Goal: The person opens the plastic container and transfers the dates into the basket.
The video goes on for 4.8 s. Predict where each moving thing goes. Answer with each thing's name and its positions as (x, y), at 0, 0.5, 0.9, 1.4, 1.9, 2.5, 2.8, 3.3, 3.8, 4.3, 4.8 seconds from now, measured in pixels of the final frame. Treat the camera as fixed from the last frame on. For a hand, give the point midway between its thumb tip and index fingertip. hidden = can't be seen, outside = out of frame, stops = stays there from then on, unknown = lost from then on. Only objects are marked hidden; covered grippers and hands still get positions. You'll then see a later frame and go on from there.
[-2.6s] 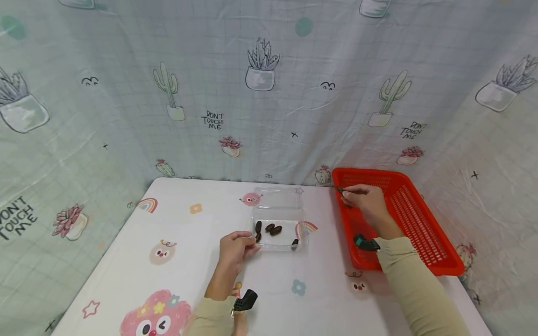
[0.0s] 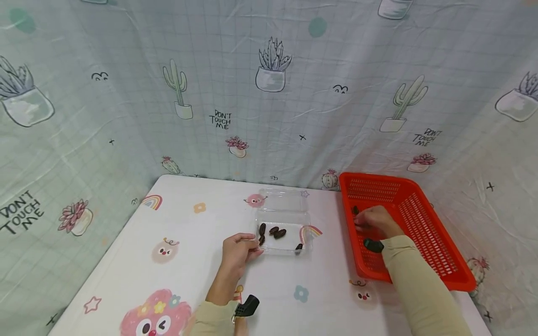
dark brown date: (261, 240) (261, 240) (261, 240) (261, 240) (261, 240) (261, 240) (261, 240) (262, 240) (265, 241) (271, 227) (289, 211)
right hand: (355, 221) (355, 226) (353, 206) (332, 192) (304, 197) (275, 213) (265, 231) (262, 241) (265, 242) (270, 231) (288, 216)

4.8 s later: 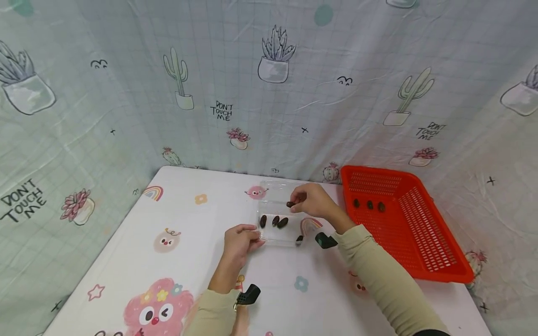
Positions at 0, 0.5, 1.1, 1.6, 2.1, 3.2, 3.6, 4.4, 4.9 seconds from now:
dark brown date: (290, 203) (313, 191) (338, 186) (353, 186) (364, 191) (366, 201) (364, 210) (361, 219) (359, 222)
right hand: (289, 208) (312, 195) (337, 189) (352, 188) (363, 193) (363, 202) (363, 212) (365, 216) (358, 197)

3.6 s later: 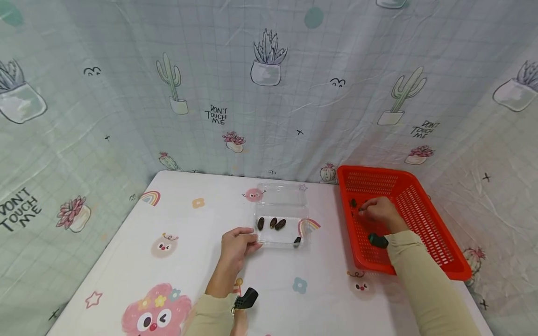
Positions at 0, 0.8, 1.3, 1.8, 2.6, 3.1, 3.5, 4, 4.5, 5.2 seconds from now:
dark brown date: (361, 210) (358, 219) stops
dark brown date: (280, 224) (280, 224) (280, 224) (280, 224) (280, 224) (278, 228) (275, 235) (275, 234) (274, 226) (283, 211)
right hand: (360, 212) (362, 216) (354, 197) (323, 192) (283, 214) (277, 223) (274, 233) (274, 236) (273, 230) (283, 214)

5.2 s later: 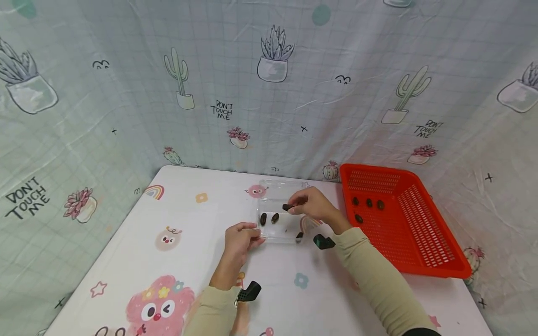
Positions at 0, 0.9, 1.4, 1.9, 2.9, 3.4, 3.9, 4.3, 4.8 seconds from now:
dark brown date: (287, 207) (318, 194) (331, 190) (348, 189) (369, 194) (370, 202) (372, 209) (370, 212) (366, 215)
right hand: (287, 210) (318, 196) (331, 192) (349, 191) (368, 197) (371, 204) (371, 210) (370, 211) (369, 217)

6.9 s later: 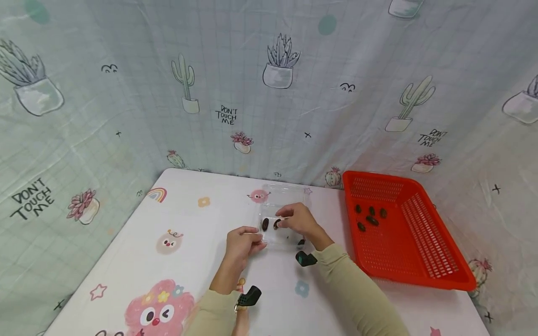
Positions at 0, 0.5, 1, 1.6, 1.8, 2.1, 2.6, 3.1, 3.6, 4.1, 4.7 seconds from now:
dark brown date: (277, 224) (275, 227) (275, 227) (276, 223) (277, 216) (285, 206) (311, 195) (338, 191) (367, 198) (384, 214) (387, 226)
right hand: (276, 222) (274, 230) (276, 230) (276, 225) (277, 219) (285, 209) (311, 197) (338, 193) (366, 198) (383, 216) (388, 227)

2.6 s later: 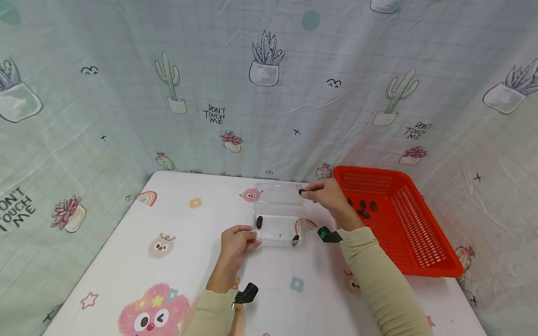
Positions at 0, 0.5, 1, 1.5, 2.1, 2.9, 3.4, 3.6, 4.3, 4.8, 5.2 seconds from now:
dark brown date: (301, 191) (328, 186) (356, 192) (374, 207) (377, 219) (378, 223) stops
right hand: (302, 193) (328, 188) (356, 192) (372, 209) (379, 221) (353, 195) (332, 189) (323, 190) (283, 211) (261, 226) (259, 229)

